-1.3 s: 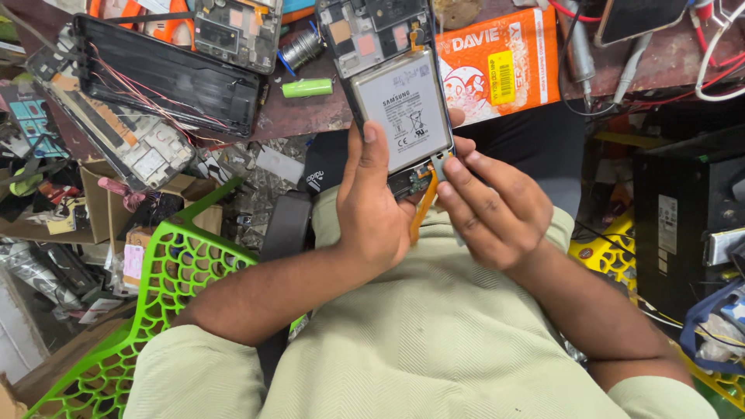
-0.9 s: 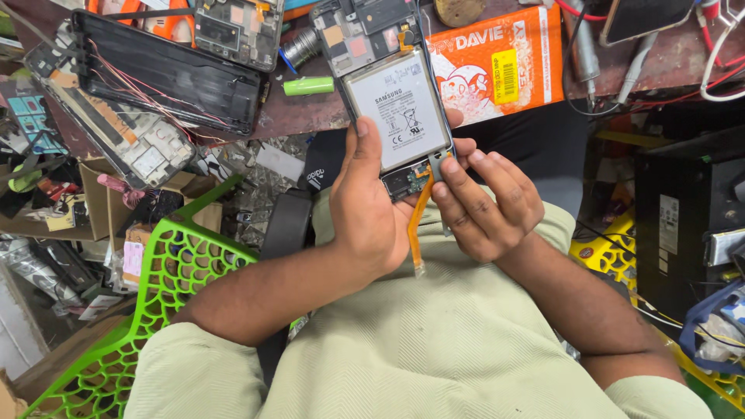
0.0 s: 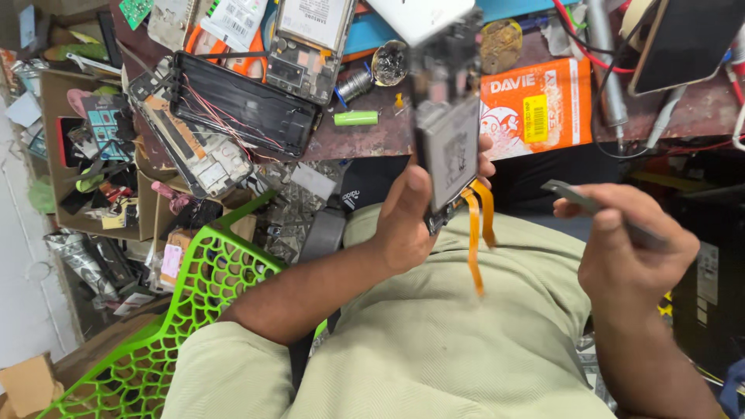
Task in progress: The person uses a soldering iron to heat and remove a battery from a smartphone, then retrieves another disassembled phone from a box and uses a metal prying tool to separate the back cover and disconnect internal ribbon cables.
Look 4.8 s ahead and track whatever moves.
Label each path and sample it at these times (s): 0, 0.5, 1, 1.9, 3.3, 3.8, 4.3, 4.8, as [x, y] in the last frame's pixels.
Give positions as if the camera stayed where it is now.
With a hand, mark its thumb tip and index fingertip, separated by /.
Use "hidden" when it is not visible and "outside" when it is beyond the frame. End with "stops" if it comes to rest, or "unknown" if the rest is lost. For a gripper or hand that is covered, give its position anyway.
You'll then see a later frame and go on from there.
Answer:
opened Samsung phone with battery and orange ribbon cables: [448, 122] [464, 143] [463, 140] [453, 162] [473, 195] [420, 182] [392, 172] [373, 200]
flat metal prying tool: [605, 214] [626, 188] [643, 185] [576, 250] [517, 239] [521, 251] [540, 272] [513, 252]
left hand: [409, 175]/[468, 131] [414, 171]/[508, 168] [414, 161]/[509, 169] [408, 185]/[500, 174] [434, 256]/[490, 179] [390, 233]/[477, 181] [364, 225]/[458, 184] [349, 258]/[437, 182]
right hand: [603, 212]/[594, 198] [626, 191]/[620, 184] [665, 184]/[671, 175] [567, 242]/[607, 222] [514, 255]/[533, 248] [531, 266]/[540, 242] [539, 278]/[579, 249] [518, 257]/[539, 233]

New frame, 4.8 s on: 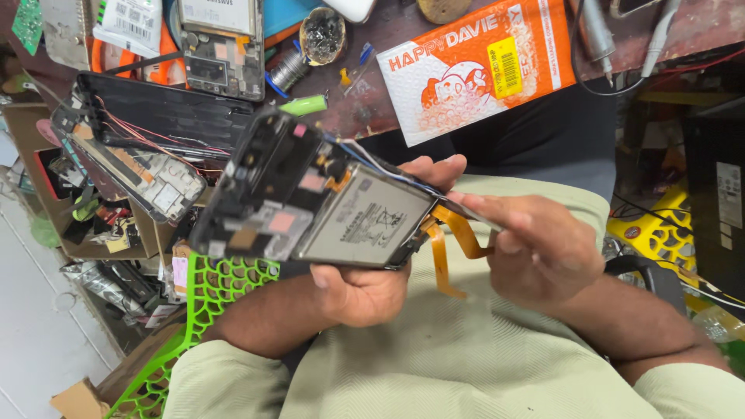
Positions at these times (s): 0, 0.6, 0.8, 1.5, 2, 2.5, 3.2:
opened Samsung phone with battery and orange ribbon cables: [326, 198] [338, 180] [348, 169] [364, 161] [363, 155] [374, 145] [367, 143]
flat metal prying tool: [495, 226] [514, 208] [507, 224] [526, 185] [521, 191] [524, 180] [520, 186]
left hand: [308, 268]/[397, 163] [315, 249]/[420, 171] [323, 238]/[417, 166] [328, 222]/[422, 167] [329, 215]/[417, 162] [322, 199]/[420, 157] [328, 193]/[386, 137]
right hand: [504, 228]/[518, 202] [518, 207]/[512, 180] [498, 213]/[499, 196] [519, 181]/[505, 160] [516, 190]/[499, 168] [524, 178]/[500, 163] [523, 181]/[500, 163]

